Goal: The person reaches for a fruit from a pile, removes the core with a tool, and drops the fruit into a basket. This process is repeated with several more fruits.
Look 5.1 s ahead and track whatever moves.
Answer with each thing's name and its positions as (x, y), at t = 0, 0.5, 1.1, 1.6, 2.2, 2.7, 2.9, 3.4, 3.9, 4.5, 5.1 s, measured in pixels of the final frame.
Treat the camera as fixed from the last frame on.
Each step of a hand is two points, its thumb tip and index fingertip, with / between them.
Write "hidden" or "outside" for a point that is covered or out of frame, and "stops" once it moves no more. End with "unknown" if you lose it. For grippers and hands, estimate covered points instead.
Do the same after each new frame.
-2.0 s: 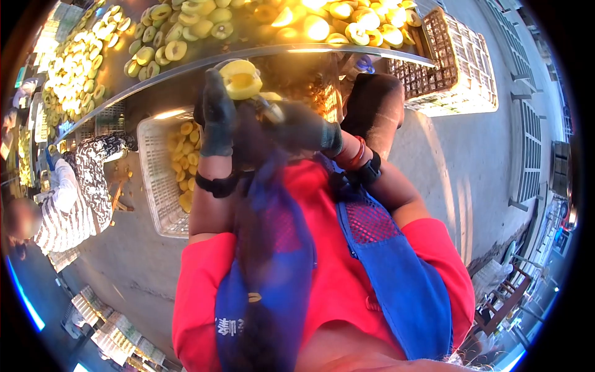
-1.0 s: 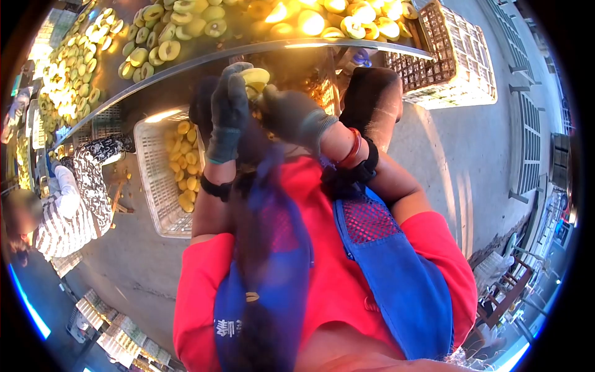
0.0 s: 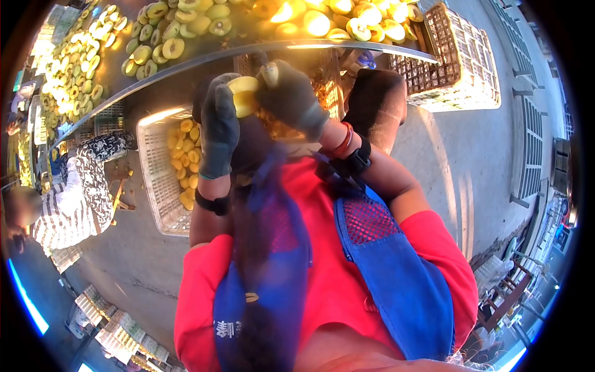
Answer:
small metal coring knife: (265, 69) (283, 82) (294, 83) (273, 73) (282, 80) (282, 88) (280, 94) (273, 102) (263, 110) (287, 98) (298, 89)
yellow peach half: (220, 26) (220, 26) (227, 30) (244, 52) (271, 74) (274, 79) (276, 83) (278, 91) (245, 78) hidden hidden
left hand: (219, 85)/(235, 79) (172, 84)/(161, 82) (233, 35)/(218, 24) (245, 50)/(247, 38) (269, 75)/(274, 62) (273, 80)/(276, 66) (269, 77)/(274, 64) (263, 74)/(284, 73) (211, 56)/(252, 60) (196, 55)/(185, 50) (262, 13)/(250, 2)
right hand: (258, 89)/(264, 77) (281, 98)/(285, 91) (285, 99)/(290, 93) (265, 99)/(274, 87) (270, 103)/(272, 94) (273, 118)/(267, 97) (277, 127)/(269, 112) (271, 125)/(266, 117) (263, 137)/(255, 118) (282, 106)/(283, 106) (296, 101)/(295, 96)

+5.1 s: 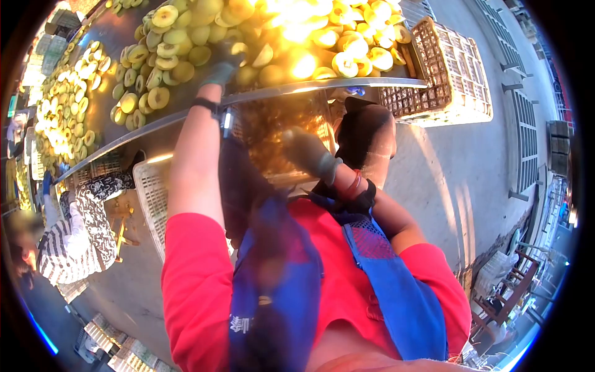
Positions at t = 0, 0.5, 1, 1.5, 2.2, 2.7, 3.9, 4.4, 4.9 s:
small metal coring knife: (286, 136) (265, 124) (268, 142) (268, 163) (278, 150) (299, 140) (285, 134) (281, 149) (272, 154)
yellow peach half: (238, 50) (249, 119) (260, 135) (259, 147) hidden hidden hidden hidden hidden
yellow peach half: (263, 56) (263, 56) (263, 56) (263, 56) (263, 56) (263, 50) (267, 156) (259, 158) (257, 165)
left hand: (243, 53)/(230, 40) (244, 116)/(247, 99) (255, 137)/(251, 117) (248, 149)/(251, 133) (207, 107)/(193, 97) (270, 57)/(254, 47) (265, 156)/(257, 125) (253, 160)/(248, 129) (258, 166)/(248, 134)
right hand: (285, 148)/(283, 144) (258, 148)/(270, 140) (259, 167)/(261, 156) (267, 187)/(266, 185) (279, 162)/(282, 159) (295, 151)/(299, 146) (289, 155)/(291, 154) (270, 178)/(264, 167) (265, 181)/(257, 166)

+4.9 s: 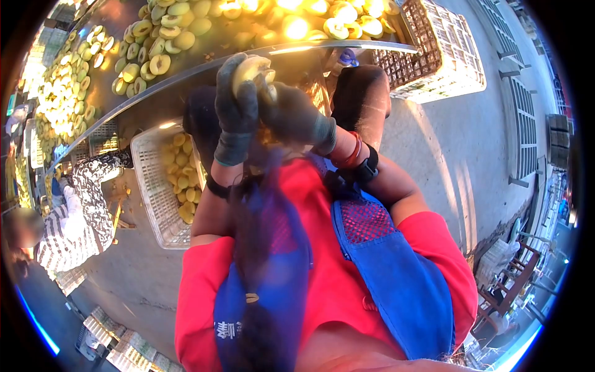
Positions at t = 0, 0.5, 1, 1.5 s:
small metal coring knife: (266, 86) (264, 89) (264, 94) (259, 103)
yellow peach half: (251, 74) (251, 78) (253, 82) (258, 88)
left hand: (251, 79)/(244, 58) (249, 81)/(243, 61) (250, 82)/(246, 66) (239, 82)/(257, 72)
right hand: (259, 111)/(252, 99) (259, 112)/(253, 100) (257, 113)/(252, 106) (262, 128)/(250, 115)

